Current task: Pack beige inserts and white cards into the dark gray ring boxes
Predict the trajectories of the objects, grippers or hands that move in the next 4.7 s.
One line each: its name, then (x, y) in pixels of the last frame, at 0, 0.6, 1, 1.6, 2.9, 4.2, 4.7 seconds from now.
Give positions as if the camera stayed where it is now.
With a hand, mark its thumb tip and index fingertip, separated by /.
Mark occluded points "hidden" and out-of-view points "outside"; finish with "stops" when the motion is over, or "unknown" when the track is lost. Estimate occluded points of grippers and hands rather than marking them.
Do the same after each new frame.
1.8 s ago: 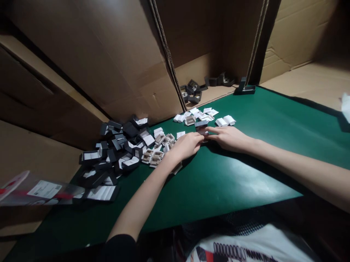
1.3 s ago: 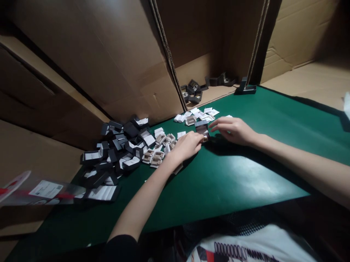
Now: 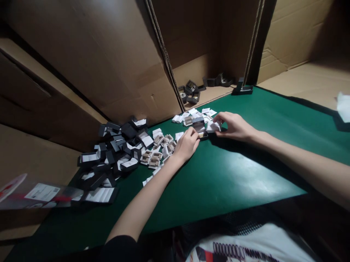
dark gray ring box: (199, 127) (201, 127) (202, 128) (201, 130) (206, 128) stops
white ridged ring insert: (213, 127) (207, 131) (205, 133) stops
right hand: (217, 131)/(215, 125) (212, 134)/(207, 134) (210, 135)/(204, 135) (207, 140)/(204, 137) (208, 135)/(208, 136) (210, 135)/(211, 138) (211, 133)/(212, 136)

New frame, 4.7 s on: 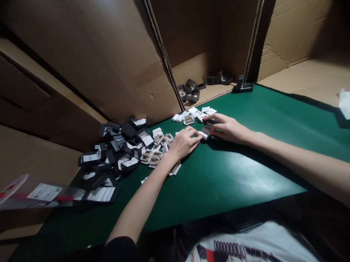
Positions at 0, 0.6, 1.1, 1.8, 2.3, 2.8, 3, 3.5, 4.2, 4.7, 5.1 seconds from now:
left hand: (200, 141)/(202, 140) (203, 142)/(208, 139) (202, 138)/(207, 135) (203, 140)/(206, 140) (203, 140)/(205, 141) (205, 142)/(205, 144) (206, 143)/(205, 144) (206, 145)/(208, 142) stops
right hand: (211, 132)/(212, 135) (212, 130)/(214, 133) (211, 136)/(208, 136) (209, 140)/(211, 140) (208, 140)/(211, 140) (211, 136)/(210, 137) (211, 134)/(211, 136) (208, 134)/(208, 132) stops

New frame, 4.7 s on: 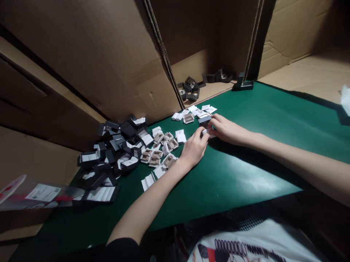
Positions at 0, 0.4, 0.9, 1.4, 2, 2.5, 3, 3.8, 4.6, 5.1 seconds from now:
dark gray ring box: (206, 126) (206, 126) (206, 127) (206, 125) (204, 124) (200, 126) (194, 133) (195, 142) (201, 147) (201, 146)
white ridged ring insert: (209, 133) (210, 133) (211, 133) (210, 131) (209, 130) (201, 131) (195, 138) (196, 148) (205, 152) (207, 151)
white folded card: (180, 136) (180, 136) (180, 136) (180, 136) (180, 136) (182, 138) (182, 137) (177, 142) (190, 147) (195, 144)
left hand: (206, 142)/(208, 139) (206, 142)/(209, 138) (206, 142)/(210, 138) (204, 142)/(209, 135) (206, 143)/(210, 134) (181, 135)/(185, 132) (184, 142)/(183, 134) (180, 144)/(178, 135) (197, 149)/(194, 136) (197, 148)/(197, 135)
right hand: (208, 131)/(209, 130) (210, 130)/(208, 131) (212, 126)/(209, 127) (211, 127)/(211, 130) (217, 125)/(210, 128) (213, 135)/(202, 137) (205, 151)/(198, 154) (203, 154)/(196, 158) (202, 146)/(199, 140) (203, 139)/(199, 133)

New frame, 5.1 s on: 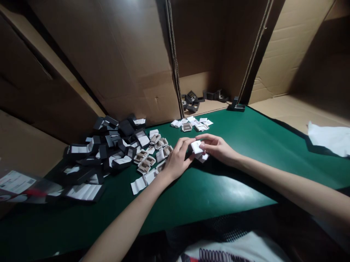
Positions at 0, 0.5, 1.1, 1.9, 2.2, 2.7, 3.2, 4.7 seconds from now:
dark gray ring box: (198, 153) (197, 159) (198, 160) (198, 164) (201, 162) (196, 162) (132, 127) hidden
white ridged ring insert: (203, 158) (197, 161) (198, 162) (198, 166) (202, 165) (196, 167) (140, 126) hidden
white folded card: (197, 148) (202, 138) (197, 154) (195, 155) (180, 148) (156, 136) (134, 125) hidden
left hand: (194, 154)/(196, 142) (191, 152)/(195, 145) (191, 153)/(196, 145) (190, 154)/(192, 153) (195, 157)/(197, 149) (190, 155)/(197, 146) (129, 129)/(122, 132) (185, 156)/(188, 152)
right hand: (201, 147)/(198, 141) (204, 141)/(203, 138) (199, 152)/(194, 151) (197, 153)/(195, 152) (198, 152)/(196, 151) (197, 157)/(195, 151) (200, 149)/(198, 149) (232, 118)/(231, 118)

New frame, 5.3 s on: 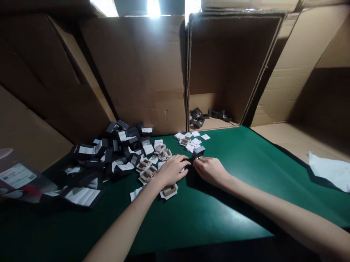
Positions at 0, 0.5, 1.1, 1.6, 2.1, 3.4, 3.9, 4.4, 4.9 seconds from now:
dark gray ring box: (199, 155) (198, 163) stops
bunch of dark gray ring boxes: (197, 118) (197, 118) (197, 120) (217, 133) (269, 159) stops
bunch of dark gray ring boxes: (223, 115) (223, 115) (223, 115) (223, 115) (223, 115) (223, 115) (217, 117) (226, 128) (235, 135)
left hand: (188, 170)/(191, 166) (187, 171)/(187, 168) (186, 168)/(187, 167) stops
right hand: (196, 164)/(197, 168) (204, 116)/(203, 116) (185, 114)/(187, 113) (207, 130)/(205, 128) (209, 119)/(206, 118) (221, 117)/(219, 114) (212, 118)/(214, 112) (224, 127)/(221, 121) (236, 131)/(237, 129)

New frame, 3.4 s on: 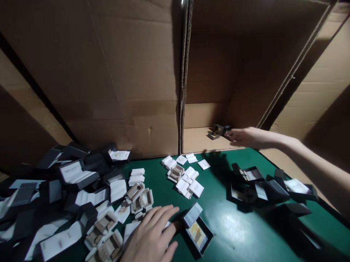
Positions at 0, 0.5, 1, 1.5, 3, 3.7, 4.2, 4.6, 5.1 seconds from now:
white folded card: (167, 226) (167, 226) (167, 226) hidden (169, 222) (189, 225) (195, 237) (197, 236) (200, 233)
dark gray ring box: (197, 230) (197, 230) (197, 230) (197, 230) (198, 234) (207, 261) stops
bunch of dark gray ring boxes: (220, 132) (218, 133) (231, 151) (245, 165) (269, 186) stops
left hand: (169, 236)/(176, 234) (169, 241)/(175, 236) (174, 245)/(177, 241) (171, 245)/(177, 235) (168, 231)/(180, 227) (189, 253)/(187, 222) outside/(200, 246) (196, 260)/(192, 251) outside/(196, 251)
right hand: (230, 143)/(224, 135) (213, 135)/(215, 127) (230, 152)/(226, 142) (249, 164)/(249, 158) (211, 251)/(207, 246) outside/(204, 249) outside outside outside

